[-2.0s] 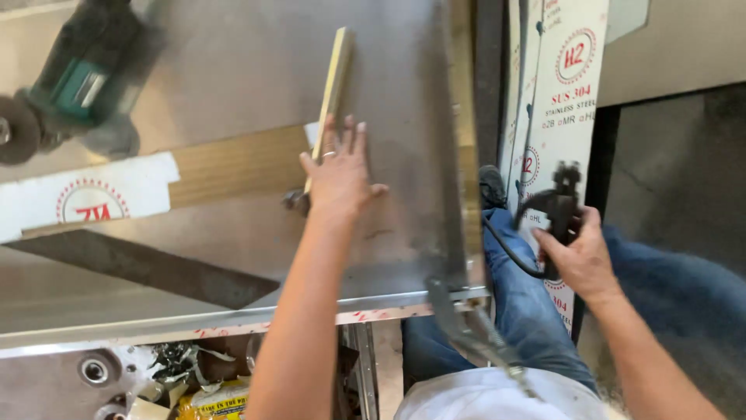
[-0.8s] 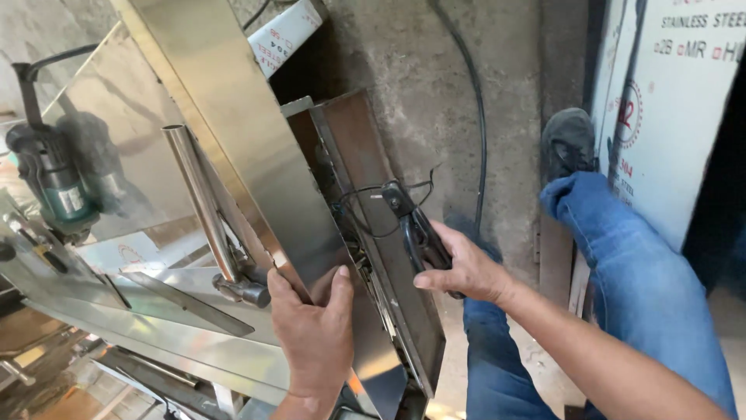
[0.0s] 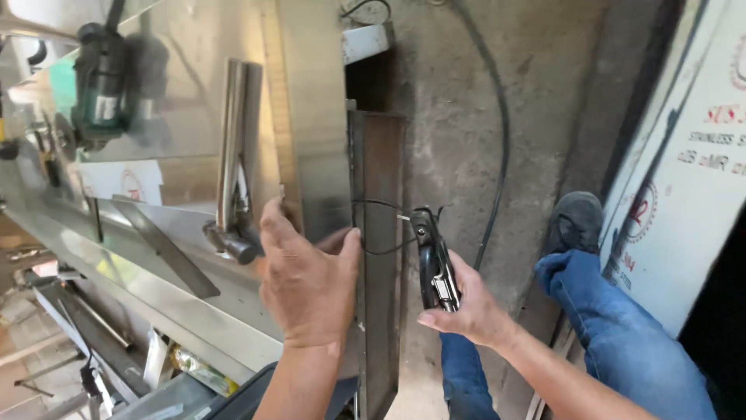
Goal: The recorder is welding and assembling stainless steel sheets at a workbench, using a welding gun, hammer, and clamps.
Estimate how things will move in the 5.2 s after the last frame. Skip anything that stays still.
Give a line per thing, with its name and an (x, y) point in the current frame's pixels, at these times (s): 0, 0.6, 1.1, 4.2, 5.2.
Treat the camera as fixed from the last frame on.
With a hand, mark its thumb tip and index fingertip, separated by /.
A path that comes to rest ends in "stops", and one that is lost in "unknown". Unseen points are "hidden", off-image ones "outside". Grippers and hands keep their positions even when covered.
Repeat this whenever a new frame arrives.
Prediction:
black welding electrode holder: (432, 259) (475, 240) (497, 236) (320, 292) (451, 65)
left hand: (359, 223)/(287, 201) (363, 236)/(300, 236) (361, 227)/(290, 216) (148, 269)/(131, 221) (325, 84)/(276, 64)
right hand: (425, 315)/(425, 247) (457, 296)/(463, 243) (478, 270)/(486, 234) (301, 352)/(404, 300) (414, 88)/(444, 85)

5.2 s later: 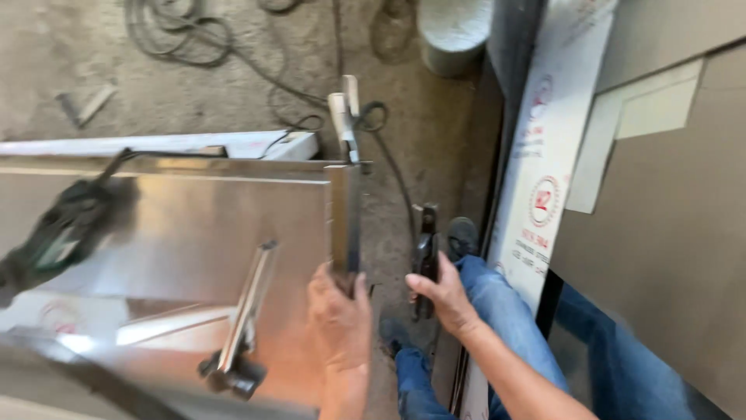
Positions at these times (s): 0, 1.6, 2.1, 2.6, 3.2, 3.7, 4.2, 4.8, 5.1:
black welding electrode holder: (425, 259) hidden hidden hidden (412, 273) (389, 263) (380, 252) stops
small steel sheet with eagle-logo film: (511, 47) outside (577, 19) (575, 23) hidden hidden hidden hidden hidden
right hand: (412, 277)/(418, 263) (485, 26)/(497, 24) (603, 63)/(610, 61) (508, 166)/(505, 161) (413, 313)/(398, 281) (389, 301)/(378, 285) (381, 285)/(368, 274) (388, 279)/(365, 270) (388, 277)/(364, 271)

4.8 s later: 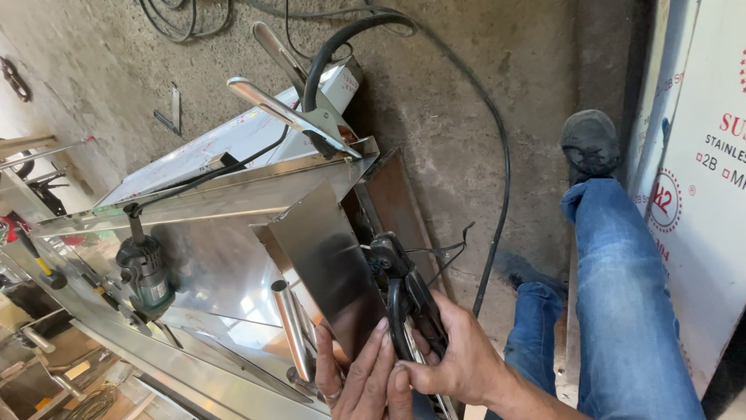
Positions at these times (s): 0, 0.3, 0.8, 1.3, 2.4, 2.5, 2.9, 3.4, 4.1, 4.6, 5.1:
black welding electrode holder: (404, 292) (404, 292) (407, 294) (407, 295) (451, 371) (451, 368) (441, 368) (436, 363) (478, 400) outside (460, 414)
left hand: (396, 366)/(386, 340) (393, 364)/(385, 340) (392, 368)/(384, 339) (396, 363)/(387, 340) outside outside/(434, 416) outside/(425, 408) outside/(420, 402) outside outside outside
right hand: (408, 371)/(398, 314) (409, 367)/(398, 314) (407, 369)/(400, 315) (406, 369)/(400, 319) outside/(444, 387) outside/(444, 388) outside/(433, 381) outside/(435, 385) outside/(463, 396) outside outside/(458, 419)

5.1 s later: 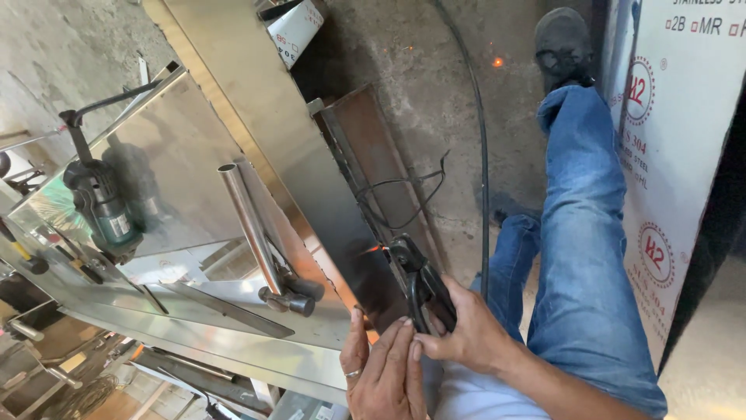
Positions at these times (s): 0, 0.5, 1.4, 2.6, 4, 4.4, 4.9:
black welding electrode holder: (422, 286) (418, 284) (466, 304) (459, 345) (452, 332) (467, 351) (472, 366)
left hand: (414, 343)/(408, 322) (410, 339)/(403, 320) (439, 396)/(432, 361) outside/(442, 385) outside/(446, 397) outside/(449, 388) outside/(457, 411)
right hand: (418, 340)/(421, 296) (414, 337)/(419, 301) (449, 352)/(460, 312) (444, 385)/(457, 345) (439, 370)/(449, 341) (451, 391)/(461, 349) (462, 408)/(473, 376)

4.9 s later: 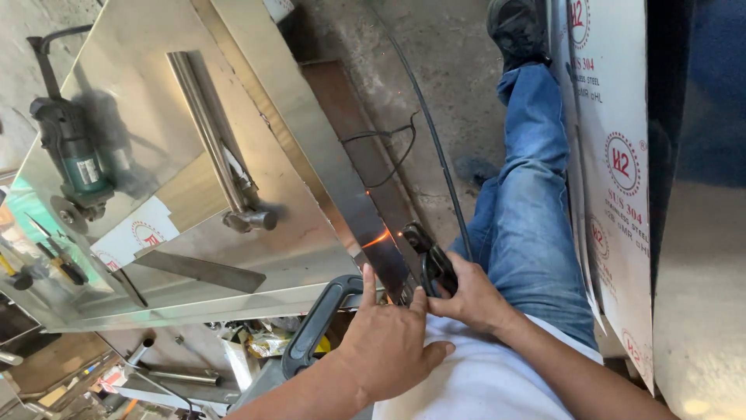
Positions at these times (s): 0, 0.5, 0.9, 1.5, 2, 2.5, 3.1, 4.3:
black welding electrode holder: (431, 261) (425, 266) (424, 264) (432, 261) (439, 276) (436, 277) (435, 279) (432, 43)
left hand: (449, 349)/(410, 287) (443, 344)/(408, 294) (443, 345)/(406, 292) (445, 344)/(412, 290) (447, 360)/(422, 304) (443, 360)/(422, 306) (440, 356)/(419, 309) (286, 68)/(278, 100)
right hand: (422, 301)/(436, 275) (415, 304)/(428, 272) (417, 302)/(427, 271) (422, 299)/(434, 272) (434, 318)/(442, 288) (430, 321)/(442, 294) (428, 319)/(436, 295) (413, 101)/(438, 86)

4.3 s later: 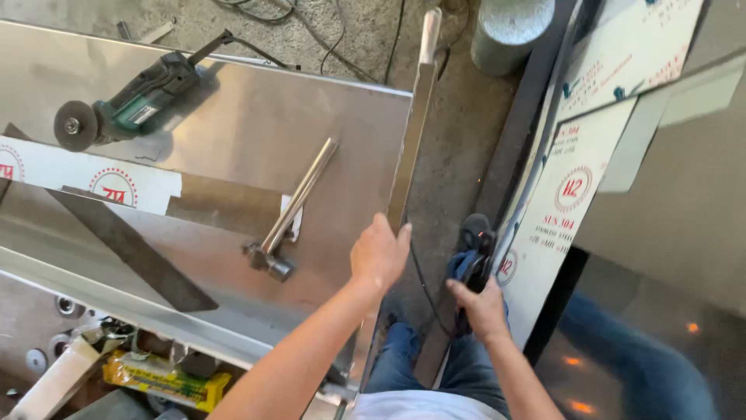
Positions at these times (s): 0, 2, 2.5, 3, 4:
black welding electrode holder: (476, 266) outside hidden hidden hidden
right hand: (448, 285)/(462, 285) outside unknown

